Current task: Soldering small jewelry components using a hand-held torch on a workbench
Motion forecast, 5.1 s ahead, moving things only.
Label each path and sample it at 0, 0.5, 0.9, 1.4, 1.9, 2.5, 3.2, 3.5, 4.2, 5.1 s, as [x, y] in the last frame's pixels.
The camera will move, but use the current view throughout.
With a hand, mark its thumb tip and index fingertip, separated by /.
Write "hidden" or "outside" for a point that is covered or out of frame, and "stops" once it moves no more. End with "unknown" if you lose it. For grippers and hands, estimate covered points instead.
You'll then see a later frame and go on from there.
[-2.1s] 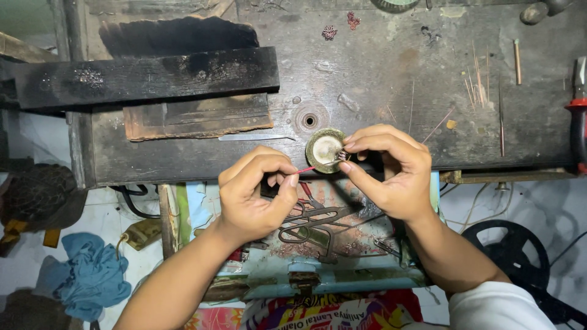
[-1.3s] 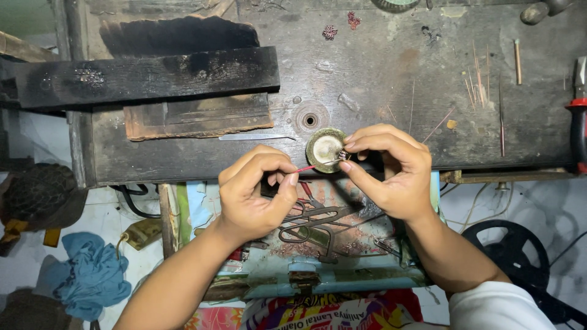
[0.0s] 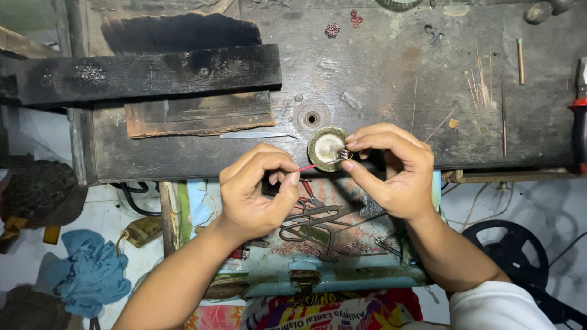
small copper filigree jewelry piece: [345, 155] [345, 155] [345, 155] [345, 155] [346, 158] [346, 159] [370, 130] [369, 128] stops
thin red-handled applicator: [316, 166] [315, 166] [315, 166] [315, 166] [314, 166] [315, 166] [314, 154] [316, 154] [317, 158] [319, 160]
left hand: [297, 168]/[294, 171] [298, 169]/[295, 171] [298, 168]/[296, 172] [298, 168]/[296, 172] [295, 169]/[293, 172] [297, 169]/[293, 173] [298, 156]/[298, 157] [300, 157]/[302, 158] [302, 159]/[303, 160] [303, 161]/[303, 164]
right hand: [342, 158]/[351, 150] [342, 158]/[350, 150] [343, 158]/[350, 151] [342, 158]/[351, 150] [341, 162]/[350, 153] [341, 163]/[350, 154] [364, 136]/[376, 121] [363, 136]/[377, 119] [358, 138]/[373, 119] [357, 138]/[369, 120]

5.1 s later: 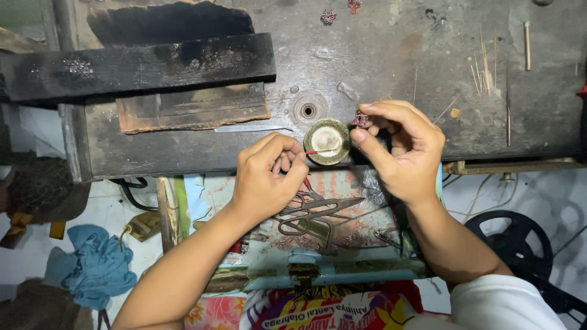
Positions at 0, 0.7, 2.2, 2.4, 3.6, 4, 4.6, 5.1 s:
small copper filigree jewelry piece: [361, 120] [359, 122] [344, 150] [344, 150] [341, 147] [341, 148] [342, 148] [359, 129]
thin red-handled applicator: [315, 152] [314, 152] [302, 153] [302, 153] [306, 155] [306, 155] [305, 155] [311, 149]
left hand: [299, 154]/[299, 157] [299, 153]/[300, 157] [283, 155]/[281, 159] [282, 155]/[280, 158] [286, 158]/[284, 161] [287, 158]/[286, 161] [286, 158]/[286, 160] [296, 149]/[296, 149]
right hand: [354, 129]/[366, 110] [352, 131]/[364, 113] [339, 157]/[343, 144] [338, 157]/[343, 144] [339, 148]/[348, 143] [339, 149]/[347, 145] [337, 149]/[349, 145] [353, 135]/[366, 124]

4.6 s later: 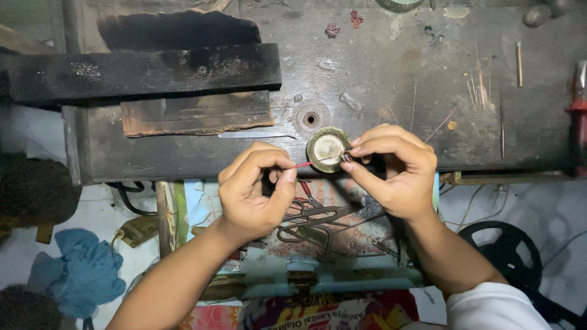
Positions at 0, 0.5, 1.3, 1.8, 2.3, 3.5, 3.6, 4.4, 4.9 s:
small copper filigree jewelry piece: [347, 158] [363, 139] [359, 144] [351, 159] [350, 159] [350, 160] [350, 161] [347, 167] [332, 177]
left hand: [293, 166]/[292, 168] [300, 157]/[300, 157] [297, 161]/[298, 165] [294, 170]/[291, 173] [296, 170]/[292, 171] [294, 168]/[290, 169] [294, 167]/[291, 169] [301, 158]/[301, 145] [322, 187]/[324, 166]
right hand: [342, 158]/[354, 155] [356, 145]/[370, 135] [350, 149]/[367, 140] [342, 163]/[361, 155] [341, 165]/[361, 157] [340, 167]/[353, 155] [339, 168]/[353, 155] [343, 168]/[355, 163] [330, 183]/[339, 174]

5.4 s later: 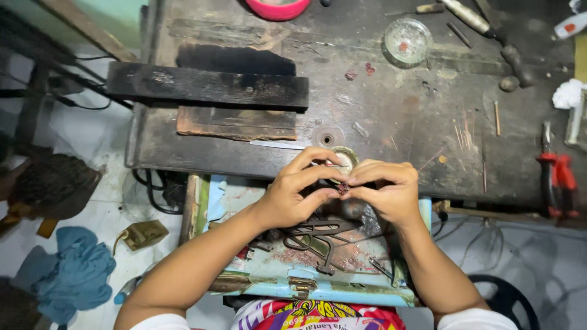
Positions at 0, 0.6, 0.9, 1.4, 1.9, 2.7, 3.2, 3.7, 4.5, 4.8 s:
small copper filigree jewelry piece: [342, 188] [245, 86] stops
light blue tool drawer: [305, 242] [305, 242] [305, 242] [305, 242] [305, 242] [305, 242] [305, 242] [305, 242] [312, 229] [302, 207]
left hand: [339, 191]/[345, 176] [243, 91]/[242, 80] [245, 96]/[245, 82] [248, 97]/[248, 80] [250, 97]/[249, 83] unknown
right hand: [339, 193]/[351, 185] [358, 165]/[363, 157] stops

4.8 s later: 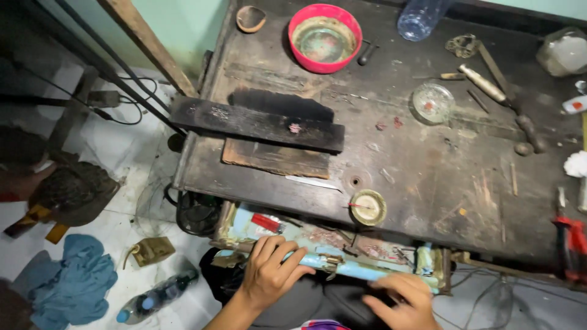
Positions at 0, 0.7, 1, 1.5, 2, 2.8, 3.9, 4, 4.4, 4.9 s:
long-necked metal soldering torch: hidden hidden [117, 125] [178, 210] [288, 213] [332, 218] [318, 223] [319, 225] [304, 215] [292, 219]
red lighter: [266, 222] [266, 222] [266, 222] [266, 222] [266, 222] [281, 206] [302, 179] [300, 185] [267, 232] [267, 232]
left hand: [318, 265]/[303, 252] [185, 137]/[186, 149] [124, 138]/[128, 134] [230, 259]/[234, 262] [256, 239]/[259, 218] [282, 188]/[290, 205] [297, 162]/[307, 183] [285, 155]/[310, 187] [299, 262]/[293, 240] [288, 256]/[283, 233]
right hand: [364, 299]/[373, 286] [323, 268]/[322, 245] [323, 266]/[322, 241] [246, 297]/[254, 275] [293, 255]/[279, 260] [330, 264]/[339, 232] [313, 271]/[328, 231] [314, 271]/[330, 231] [298, 258]/[311, 216] [343, 323]/[332, 320]

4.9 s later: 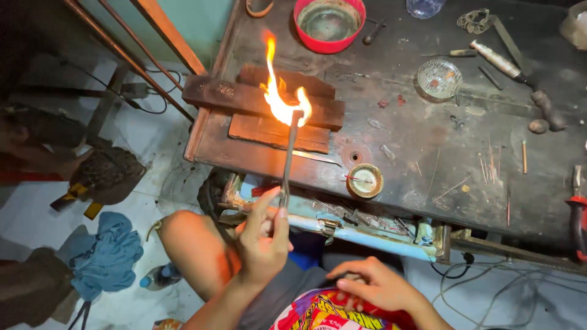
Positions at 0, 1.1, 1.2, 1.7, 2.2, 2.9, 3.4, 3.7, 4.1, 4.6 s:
long-necked metal soldering torch: [286, 179] [265, 161] [283, 167] [283, 159] [281, 156] [266, 163] [266, 163] [266, 146] [280, 156] [279, 158]
left hand: [282, 213]/[277, 190] [265, 198]/[258, 175] [277, 201]/[274, 178] [279, 194]/[275, 171] [276, 193]/[272, 169] [261, 200]/[256, 178] [262, 198]/[256, 176] [262, 182]/[257, 158] [273, 191]/[271, 165] [272, 193]/[270, 168]
right hand: [337, 284]/[328, 283] [282, 266]/[270, 243] [285, 267]/[279, 244] [288, 281]/[273, 253] [287, 281]/[276, 253] [286, 272]/[265, 243] [286, 270]/[265, 243] [285, 269]/[264, 240] [284, 269]/[274, 243] [284, 268]/[270, 243]

